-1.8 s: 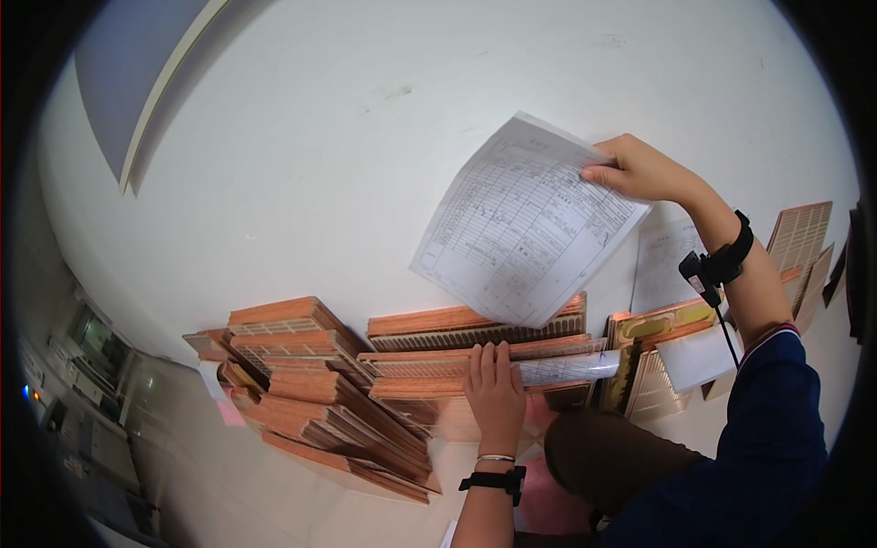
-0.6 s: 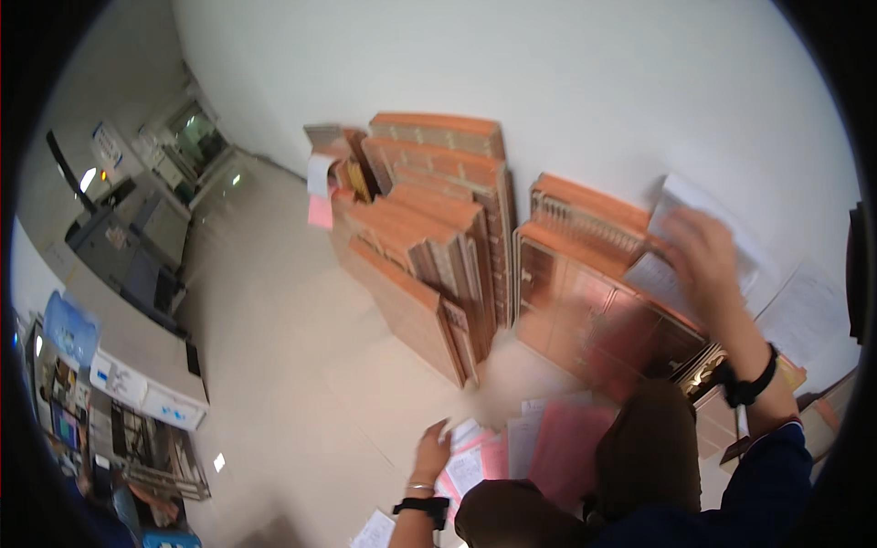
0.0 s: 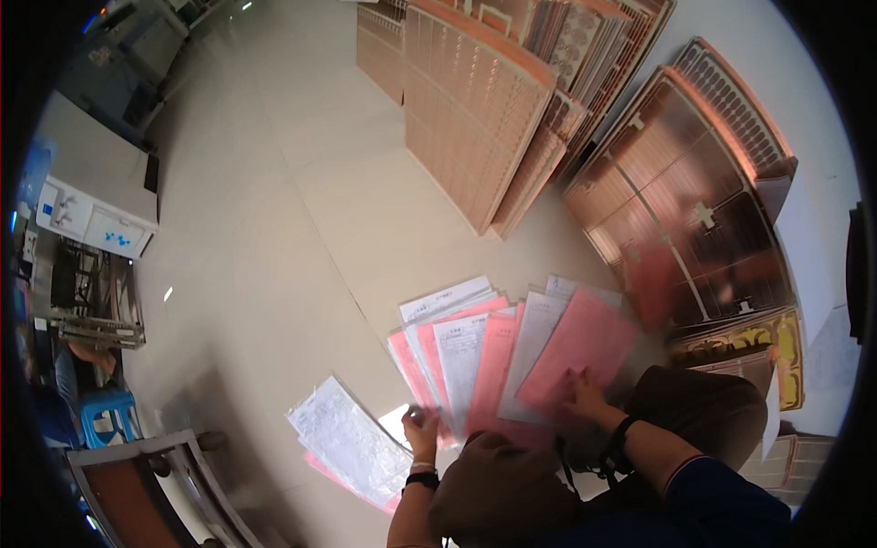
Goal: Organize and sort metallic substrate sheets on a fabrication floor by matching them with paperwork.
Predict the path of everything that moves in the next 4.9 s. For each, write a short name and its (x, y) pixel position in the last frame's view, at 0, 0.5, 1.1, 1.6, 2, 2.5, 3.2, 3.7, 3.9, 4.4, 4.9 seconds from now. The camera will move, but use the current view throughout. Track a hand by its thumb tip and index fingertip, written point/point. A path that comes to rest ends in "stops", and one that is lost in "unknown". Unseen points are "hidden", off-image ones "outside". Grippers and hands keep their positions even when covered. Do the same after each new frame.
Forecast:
fanned bunch of pink and white paperwork: (504, 359) (497, 362) (467, 362) (414, 347) (370, 317) (337, 319) (330, 331) stops
copper panel with three sections: (470, 116) (470, 116) (470, 116) (470, 116) (470, 116) (470, 116) (456, 114) (368, 154) (339, 255) (332, 309) (342, 308)
left hand: (440, 415)/(415, 409) (457, 417)/(455, 423) (439, 418)/(433, 418) (390, 409)/(383, 404) (340, 379)/(333, 372) (321, 405)/(309, 403) (389, 447)/(387, 438) (367, 458)/(361, 447) (333, 460)/(332, 435) (336, 460)/(323, 443) (334, 454)/(324, 436)
right hand: (560, 406)/(570, 370) (575, 378)/(601, 358) (533, 383)/(547, 353) (532, 367)/(542, 342) (536, 365)/(540, 342) (597, 205)/(585, 192) (514, 103)/(510, 63) (495, 89)/(477, 86) (470, 153)/(450, 152) (400, 191)/(383, 196) (395, 196)/(376, 211)

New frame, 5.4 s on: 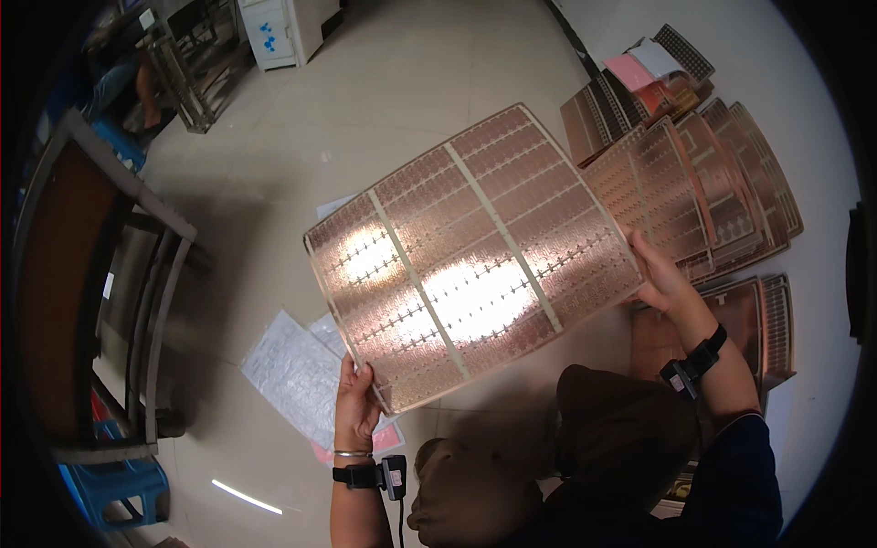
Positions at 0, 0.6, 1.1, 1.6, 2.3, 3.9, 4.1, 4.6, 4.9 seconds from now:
fanned bunch of pink and white paperwork: (423, 269) (423, 269) (423, 269) (423, 269) (404, 263) (406, 264) (408, 263) (414, 266) (417, 267)
copper panel with three sections: (470, 258) (623, 207) (610, 210) (633, 226) stops
left hand: (368, 364)/(363, 343) (435, 434)/(439, 429) (445, 404)/(439, 406) (407, 375)/(419, 390) (363, 284)/(357, 278) (355, 283)/(348, 279) (374, 281)/(373, 276) (358, 291)/(345, 287) (355, 292)/(343, 289)
right hand: (635, 230)/(603, 228) (670, 205)/(671, 200) (669, 215)/(669, 185) (704, 229)/(696, 199) (403, 294)/(398, 274) (383, 270)/(391, 269) stops

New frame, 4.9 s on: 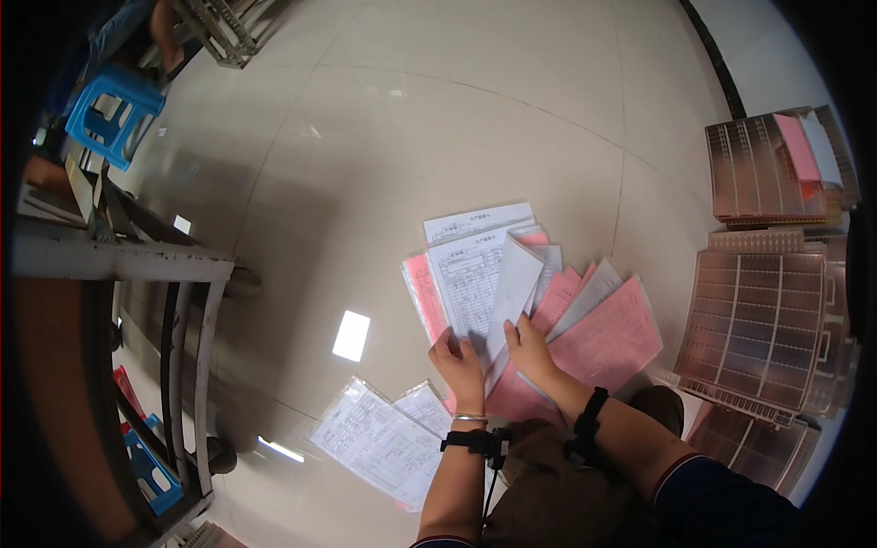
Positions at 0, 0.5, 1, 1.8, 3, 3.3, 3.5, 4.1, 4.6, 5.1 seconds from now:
fanned bunch of pink and white paperwork: (541, 312) (557, 313) (595, 313) stops
copper panel with three sections: (750, 329) (750, 329) (750, 329) (750, 329) (758, 290) (754, 289) (752, 289) (747, 303) (739, 291) (734, 296)
white form in plastic sleeve: (469, 284) (474, 274) (563, 336) hidden hidden hidden hidden (831, 351) (817, 347) (828, 348)
stack of copper panels: (756, 329) (756, 329) (756, 329) (756, 329) (756, 329) (756, 329) (756, 329) (756, 329) (756, 329) (768, 313)
left hand: (465, 340)/(449, 330) (441, 329)/(436, 327) (390, 385)/(426, 381) (766, 354)/(774, 331) (788, 390)/(798, 344) (784, 385)/(797, 338) (785, 384)/(797, 336) (776, 390)/(787, 360) (757, 384)/(762, 354) (749, 388)/(756, 354)
right hand: (507, 324)/(509, 316) (499, 325)/(502, 317) (585, 312)/(626, 226) unknown

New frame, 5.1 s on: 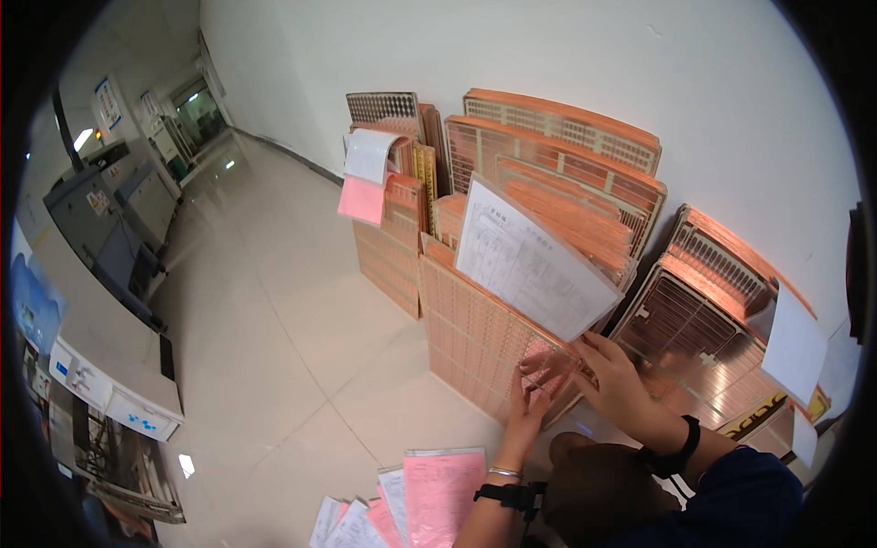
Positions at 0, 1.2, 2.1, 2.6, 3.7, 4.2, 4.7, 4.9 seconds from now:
white form in plastic sleeve: (532, 263) (453, 379) (430, 402) (432, 403) (414, 411) stops
stack of copper panels: (488, 332) (431, 385) (384, 412) (384, 413) (392, 404) (390, 408) stops
copper panel with circle pattern: hidden (490, 345) (490, 345) (489, 349) (425, 367) stops
left hand: (544, 392)/(519, 365) (415, 398)/(424, 385) (417, 414)/(399, 398) (419, 412)/(401, 396) (426, 406)/(407, 394) stops
right hand: (577, 375)/(580, 340) (540, 459)/(512, 445) (567, 405)/(563, 382) (555, 413)/(551, 390) (485, 431)/(471, 411) (596, 412)/(605, 403) (574, 409)/(584, 388) (591, 415)/(602, 397)

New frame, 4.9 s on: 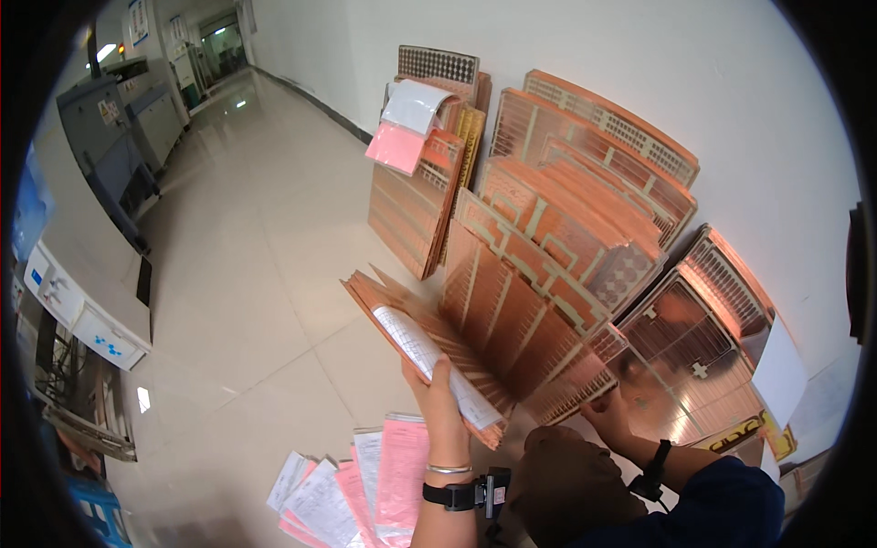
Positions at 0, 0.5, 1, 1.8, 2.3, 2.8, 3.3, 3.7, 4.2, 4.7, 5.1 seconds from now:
white form in plastic sleeve: (436, 364) (432, 368) (443, 360) (433, 372) (431, 371) (418, 381) (435, 363) (443, 363) (455, 353) (454, 353) (459, 346)
stack of copper panels: (415, 359) (414, 361) (423, 355) (402, 341) (400, 344) (386, 366) (398, 354) (398, 351) (407, 343) (407, 340) (412, 335)
copper panel with narrow strip pattern: (521, 329) (482, 355) (474, 298) (386, 209) (417, 202) (410, 181) stops
copper panel with circle pattern: (436, 322) (424, 323) (417, 315) (405, 301) (415, 304) (436, 351) (457, 335) (482, 330) (368, 213) (353, 255) (400, 212)
left hand: (445, 360)/(415, 347) (443, 365)/(413, 349) (452, 359)/(415, 340) (459, 378)/(422, 367) (450, 379)/(423, 369) (424, 380)/(397, 373) (435, 360)/(408, 346) (437, 363)/(408, 347) (448, 360)/(416, 346) (454, 362)/(414, 348) (460, 356)/(417, 345)
right hand: (586, 403)/(598, 389) (575, 388)/(574, 376) (551, 318)/(563, 313) (380, 155)/(378, 147) (428, 254)/(432, 251) (415, 323)/(413, 305) (461, 343)/(459, 323) (476, 329)/(469, 311) (376, 198)/(368, 185) (343, 232)/(332, 223) (398, 185)/(393, 178)

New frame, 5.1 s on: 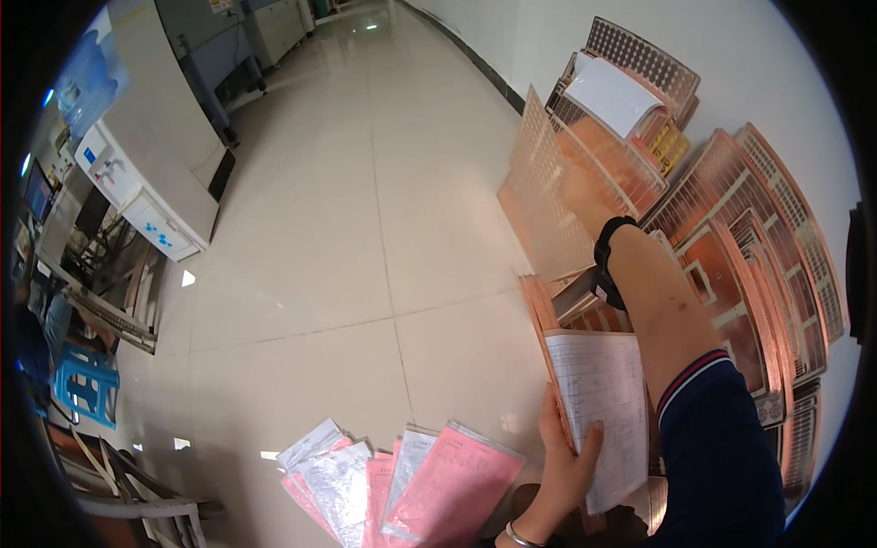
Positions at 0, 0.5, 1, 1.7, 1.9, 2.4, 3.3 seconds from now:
white form in plastic sleeve: (600, 411) (596, 413) (606, 406) (613, 399) (608, 403) hidden hidden
stack of copper panels: (552, 377) (547, 376) (565, 377) (573, 383) (589, 390) hidden hidden
copper panel with circle pattern: (548, 199) (542, 216) (544, 149) hidden hidden hidden hidden
left hand: (598, 423)/(551, 389) (593, 426)/(544, 393) (604, 415)/(559, 382) (609, 416)/(583, 362) (619, 409)/(602, 353) (645, 363)/(627, 342) (562, 334)/(558, 330)
right hand: (564, 172)/(559, 162) (554, 195)/(546, 181) (599, 147)/(598, 125) unknown

